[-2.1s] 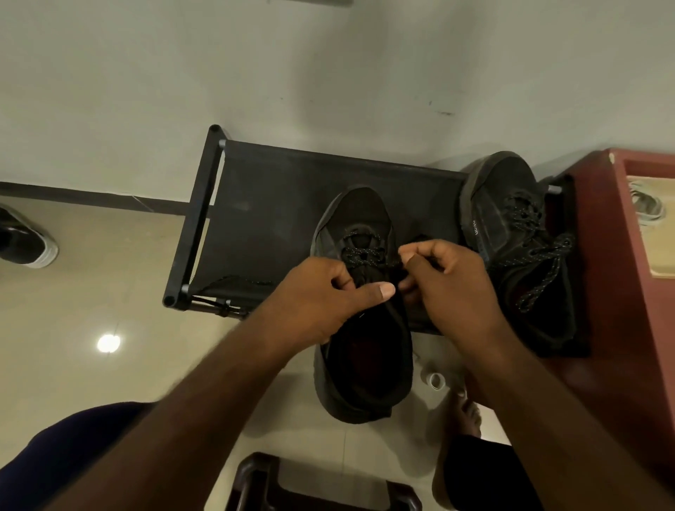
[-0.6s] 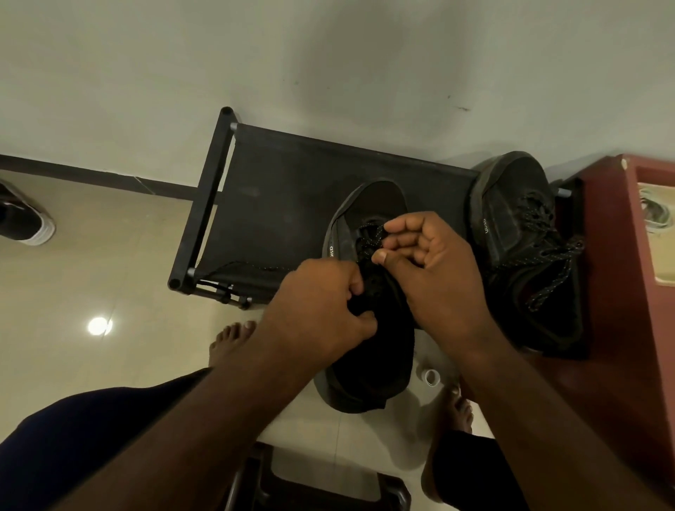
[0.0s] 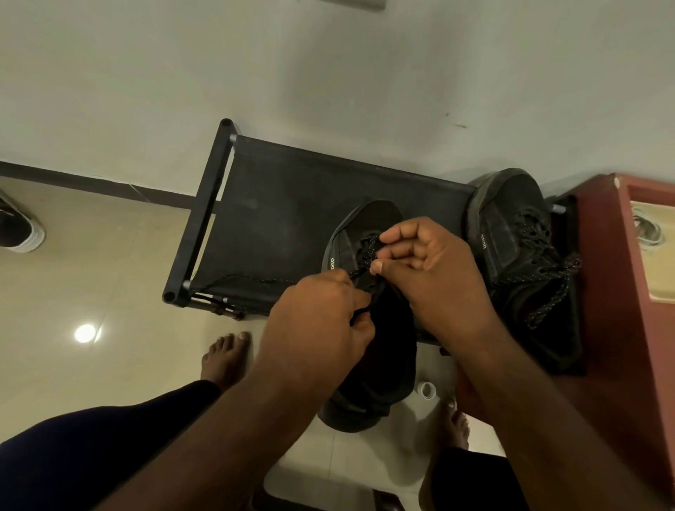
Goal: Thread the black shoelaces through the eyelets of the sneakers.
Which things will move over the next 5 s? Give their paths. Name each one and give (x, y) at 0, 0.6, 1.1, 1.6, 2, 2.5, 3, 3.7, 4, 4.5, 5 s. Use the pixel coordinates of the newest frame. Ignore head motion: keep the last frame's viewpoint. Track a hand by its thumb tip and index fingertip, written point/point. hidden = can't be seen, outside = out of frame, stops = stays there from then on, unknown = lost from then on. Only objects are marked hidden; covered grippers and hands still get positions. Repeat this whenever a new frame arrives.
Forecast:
black sneaker: (369, 314) (367, 315) (365, 316) (376, 314) (363, 306) (344, 298) (350, 299) (349, 300) (349, 299) (347, 299) (367, 289)
black speckled shoelace: (368, 257) (365, 258) (384, 255) (387, 251) (375, 237) (356, 235) (358, 242) (367, 239) (363, 245) (359, 237) (372, 227)
left hand: (372, 299)/(376, 288) (372, 304)/(374, 284) (380, 297)/(381, 269) (371, 284)/(376, 288) (378, 273)/(370, 264) (357, 266)/(344, 253) (357, 271)/(346, 252) (355, 270)/(347, 255) (361, 270)/(354, 241) (352, 260)/(348, 249) (364, 250)/(360, 244)
right hand: (373, 261)/(380, 239) (369, 269)/(367, 257) (391, 304)/(391, 255) (386, 276)/(384, 269) (384, 270)/(380, 275) (377, 260)/(374, 266) (380, 268)/(372, 277) (453, 184)/(439, 224) (380, 272)/(395, 295) (354, 276)/(378, 317) (368, 273)/(382, 317)

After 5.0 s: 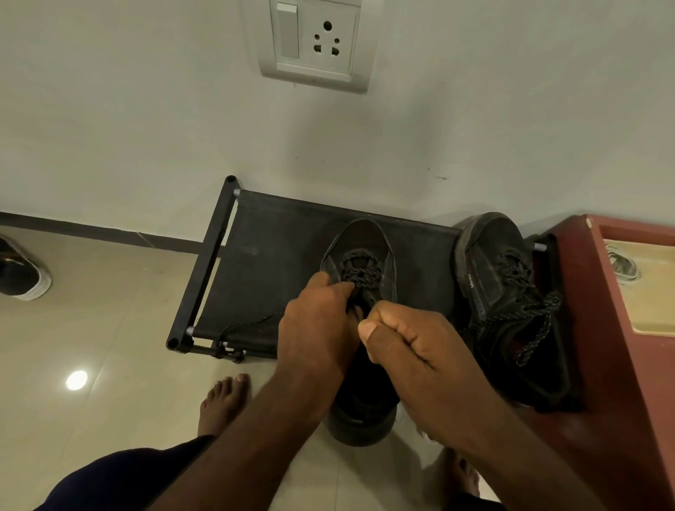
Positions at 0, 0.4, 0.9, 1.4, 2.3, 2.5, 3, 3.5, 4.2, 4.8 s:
black speckled shoelace: (362, 278) (374, 278) (372, 279) (368, 259) (358, 277) (366, 271) (370, 271) stops
left hand: (358, 295)/(355, 288) (382, 307)/(363, 269) (357, 280)/(356, 274) (342, 233)/(381, 223) (323, 258)/(331, 248) (316, 245)/(306, 225) (378, 302)/(379, 285) (381, 304)/(377, 299) (373, 302)/(375, 295) (372, 296)/(376, 288)
right hand: (359, 320)/(373, 362) (402, 280)/(423, 329) (406, 306)/(406, 325) (389, 285)/(372, 256) (414, 291)/(390, 273) (454, 262)/(437, 273) (421, 276)/(408, 275) (395, 288)/(397, 283) (390, 285)/(396, 287) (392, 290)/(403, 292)

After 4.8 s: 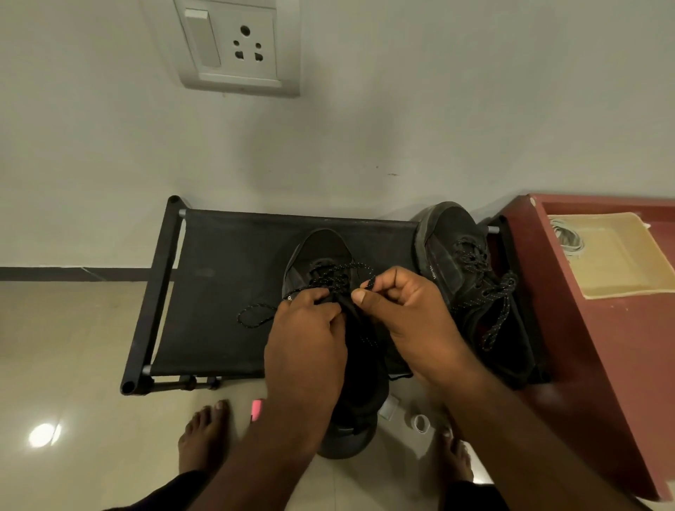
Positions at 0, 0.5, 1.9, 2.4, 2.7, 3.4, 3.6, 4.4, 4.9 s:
black speckled shoelace: (331, 278) (334, 279) (336, 278) (335, 278) (337, 278) (335, 278) (337, 276) (331, 293) (343, 292)
left hand: (334, 304)/(339, 294) (335, 305)/(341, 297) (340, 304)/(355, 322) (339, 306)/(349, 330) (351, 301)/(356, 292) (333, 309)/(343, 307) (347, 312)/(362, 316) (320, 325)/(319, 345) (330, 257)/(355, 294)
right hand: (353, 295)/(364, 295) (353, 291)/(362, 294) (360, 288)/(366, 288) (356, 290)/(364, 291) (354, 293)/(356, 294) (356, 329)/(348, 304) (353, 324)/(348, 300) (353, 320)/(346, 295) (349, 319)/(348, 298)

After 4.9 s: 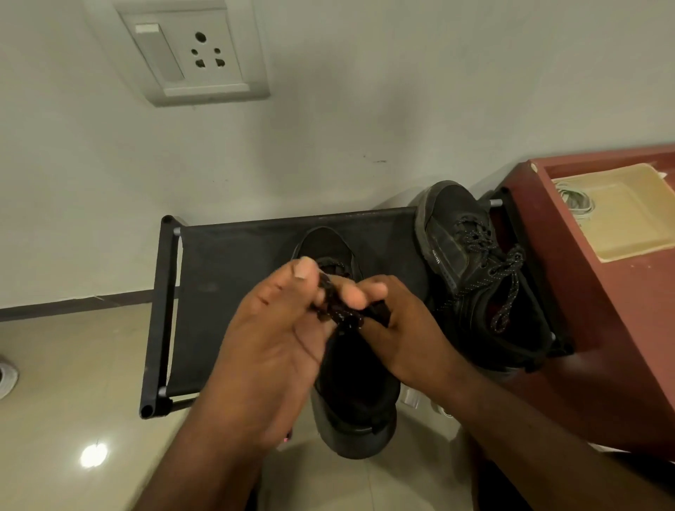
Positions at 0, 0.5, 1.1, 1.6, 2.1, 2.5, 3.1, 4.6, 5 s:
black sneaker: (346, 343) (341, 342) (342, 343) (346, 345) (354, 348) (347, 349) (359, 364) (345, 346) (345, 345)
black speckled shoelace: (333, 297) (329, 293) (330, 288) (334, 282) (345, 279) (322, 275) (348, 279) (332, 286) (332, 288)
left hand: (315, 262)/(345, 298) (335, 319)/(331, 341) (381, 308)/(390, 343) (359, 291)/(373, 306) (334, 268)/(344, 262) (296, 263)/(297, 249) (341, 278)/(342, 270) (326, 318)/(328, 330) (322, 321)/(328, 325)
right hand: (354, 318)/(349, 297) (356, 317)/(348, 293) (345, 318)/(348, 297) (351, 319)/(349, 279) (368, 287)/(359, 286) (389, 270)/(382, 270) (344, 363)/(338, 348) (357, 305)/(344, 291) (341, 323)/(326, 307)

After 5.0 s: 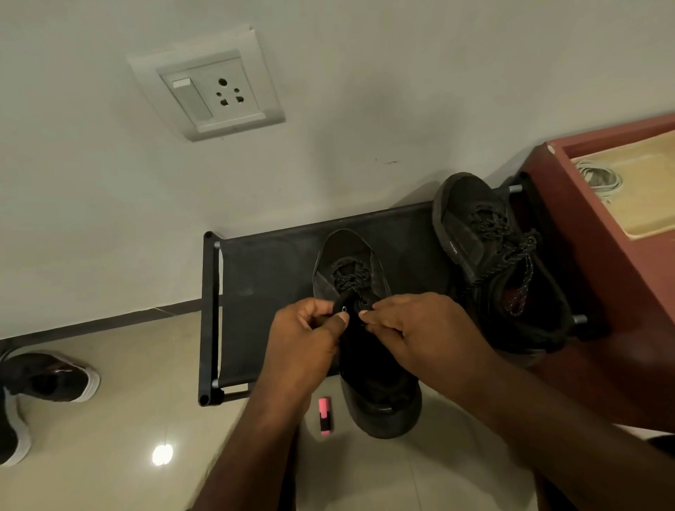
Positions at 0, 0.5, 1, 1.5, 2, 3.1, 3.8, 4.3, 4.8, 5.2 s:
black speckled shoelace: (352, 282) (354, 281) (354, 284) (360, 295) (353, 289) (347, 284) stops
left hand: (345, 313)/(350, 316) (354, 315)/(354, 315) (360, 316)/(362, 310) (341, 314)/(349, 316) (351, 314)/(356, 314) (344, 319)/(353, 314) (339, 307)/(352, 306) (345, 302)/(356, 306) (325, 297)/(339, 304) (341, 292)/(354, 306)
right hand: (362, 313)/(348, 300) (374, 313)/(363, 308) (392, 279)/(377, 266) (390, 285)/(381, 287) (377, 295)/(364, 278) (358, 307)/(355, 308) (358, 313)/(352, 311) (367, 310)/(355, 307) (362, 314)/(355, 310) (360, 312)/(358, 312)

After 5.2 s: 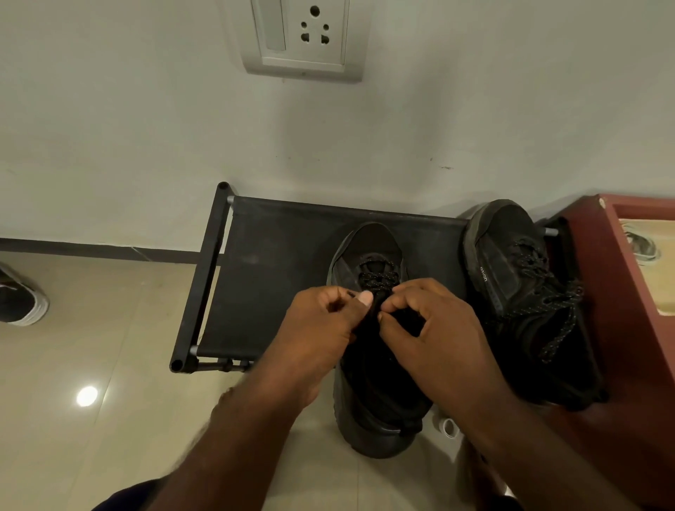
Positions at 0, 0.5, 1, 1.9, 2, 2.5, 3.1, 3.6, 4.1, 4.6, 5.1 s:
black sneaker: (376, 339) (377, 340) (378, 340) (377, 341) (377, 340) (382, 339) (385, 338) (381, 339) (389, 345) (383, 344) (383, 344)
black speckled shoelace: (374, 279) (373, 281) (377, 277) (371, 281) (340, 287) (379, 281) (384, 278) (381, 280) (430, 303) (386, 283) (411, 301)
left hand: (368, 290)/(376, 309) (337, 271)/(344, 290) (352, 278)/(360, 300) (324, 264)/(330, 289) (291, 258)/(290, 277) (329, 294)/(311, 244) (364, 302)/(379, 314) (342, 280)/(352, 266) (437, 322)/(445, 288) (300, 279)/(299, 252) (402, 292)/(410, 272)
right hand: (381, 316)/(379, 316) (379, 314)/(375, 314) (380, 315)/(377, 311) (380, 318)/(384, 314) (387, 312)/(385, 316) (426, 291)/(411, 297) (410, 301)/(410, 311) (395, 346)/(413, 332) (460, 321)/(450, 301) (474, 303)/(461, 287) (433, 313)/(411, 296)

